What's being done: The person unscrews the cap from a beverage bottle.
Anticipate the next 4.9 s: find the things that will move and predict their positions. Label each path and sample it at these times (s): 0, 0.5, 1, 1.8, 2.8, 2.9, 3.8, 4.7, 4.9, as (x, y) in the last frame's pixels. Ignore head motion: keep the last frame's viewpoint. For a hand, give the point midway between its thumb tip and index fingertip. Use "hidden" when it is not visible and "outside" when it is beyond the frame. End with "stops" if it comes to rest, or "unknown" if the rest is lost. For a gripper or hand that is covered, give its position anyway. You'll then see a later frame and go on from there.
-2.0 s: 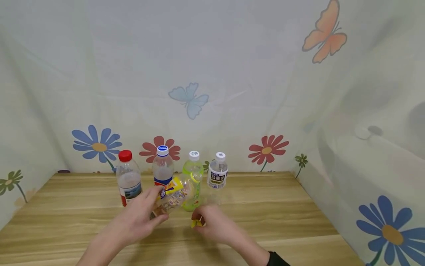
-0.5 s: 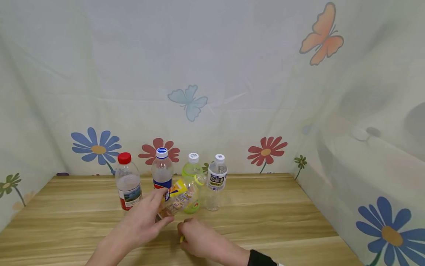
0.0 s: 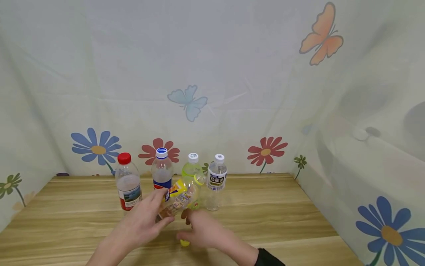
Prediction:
yellow-label iced tea bottle: (175, 199) (180, 200) (183, 202) (202, 200) (239, 183) stops
left hand: (177, 203) (183, 202) (187, 202) (182, 203) (176, 198) (176, 197) (155, 177) (128, 169) (130, 172)
right hand: (184, 226) (182, 201) (185, 200) (205, 194) (239, 180) (241, 180) (241, 181) stops

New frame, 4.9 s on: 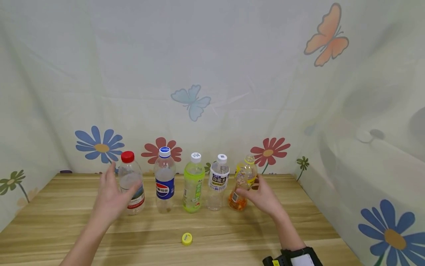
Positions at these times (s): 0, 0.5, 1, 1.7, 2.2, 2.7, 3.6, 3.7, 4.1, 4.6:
red-label water bottle: (131, 185) (132, 185) (132, 189) (134, 191) (139, 193) (153, 202) (167, 211) (168, 211) (172, 214) (175, 213)
red bottle cap: (127, 157) (128, 158) (134, 158) (143, 159) (156, 164) (176, 178) (197, 194) (197, 194) (203, 196) (207, 194)
left hand: (133, 171) (135, 172) (139, 175) (144, 178) (152, 181) (166, 193) (184, 204) (184, 204) (189, 206) (187, 208)
right hand: (246, 179) (251, 173) (254, 171) (251, 167) (235, 176) (218, 191) (203, 192) (201, 191) (201, 194) (206, 192)

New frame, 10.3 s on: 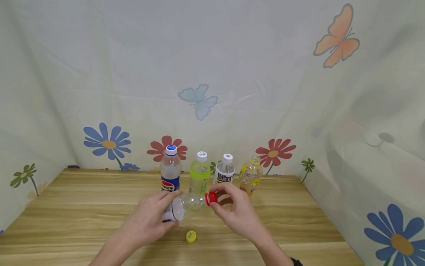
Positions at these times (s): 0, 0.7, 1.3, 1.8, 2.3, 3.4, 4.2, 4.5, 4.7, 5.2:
red-label water bottle: (175, 209) (175, 210) (174, 208) (171, 204) (167, 199) (148, 184) (143, 183) stops
red bottle cap: (212, 197) (213, 197) (216, 196) (217, 202) (211, 221) (207, 235) stops
left hand: (187, 206) (186, 207) (186, 205) (181, 200) (176, 196) (153, 178) (149, 177) stops
right hand: (213, 196) (212, 194) (215, 195) (215, 201) (211, 221) (210, 236) (209, 235) (213, 220) (217, 203) (229, 181)

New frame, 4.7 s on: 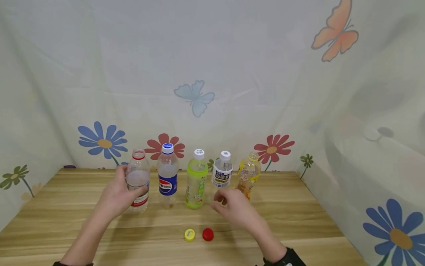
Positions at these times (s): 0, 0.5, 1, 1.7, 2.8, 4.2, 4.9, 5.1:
clear oolong tea bottle with white label: (221, 180) (221, 180) (221, 180) (220, 180) (222, 183) (210, 193) (200, 200) (198, 201)
white bottle cap: (225, 155) (225, 155) (226, 155) (225, 155) (228, 156) (216, 163) (211, 171) (210, 172)
left hand: (144, 175) (145, 174) (142, 173) (142, 172) (136, 171) (156, 170) (183, 193) (187, 197)
right hand: (216, 201) (227, 178) (228, 174) (226, 171) (228, 174) (216, 184) (208, 191) (206, 192)

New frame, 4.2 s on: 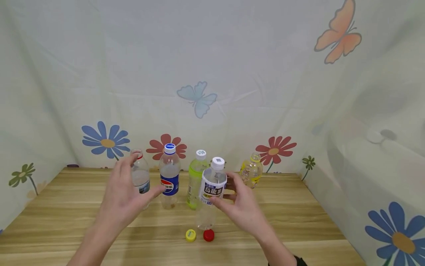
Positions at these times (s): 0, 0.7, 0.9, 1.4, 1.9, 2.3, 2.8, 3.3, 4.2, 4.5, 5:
clear oolong tea bottle with white label: (212, 194) (202, 200) (199, 201) (194, 204) (191, 205) (190, 208) (188, 209) stops
white bottle cap: (218, 163) (212, 172) (212, 173) (210, 176) (212, 182) (216, 188) (217, 191) stops
left hand: (158, 170) (185, 193) (189, 198) (197, 203) (196, 205) (193, 208) (191, 209) stops
right hand: (217, 184) (210, 191) (208, 192) (204, 195) (207, 192) (217, 184) (216, 188) (217, 191) stops

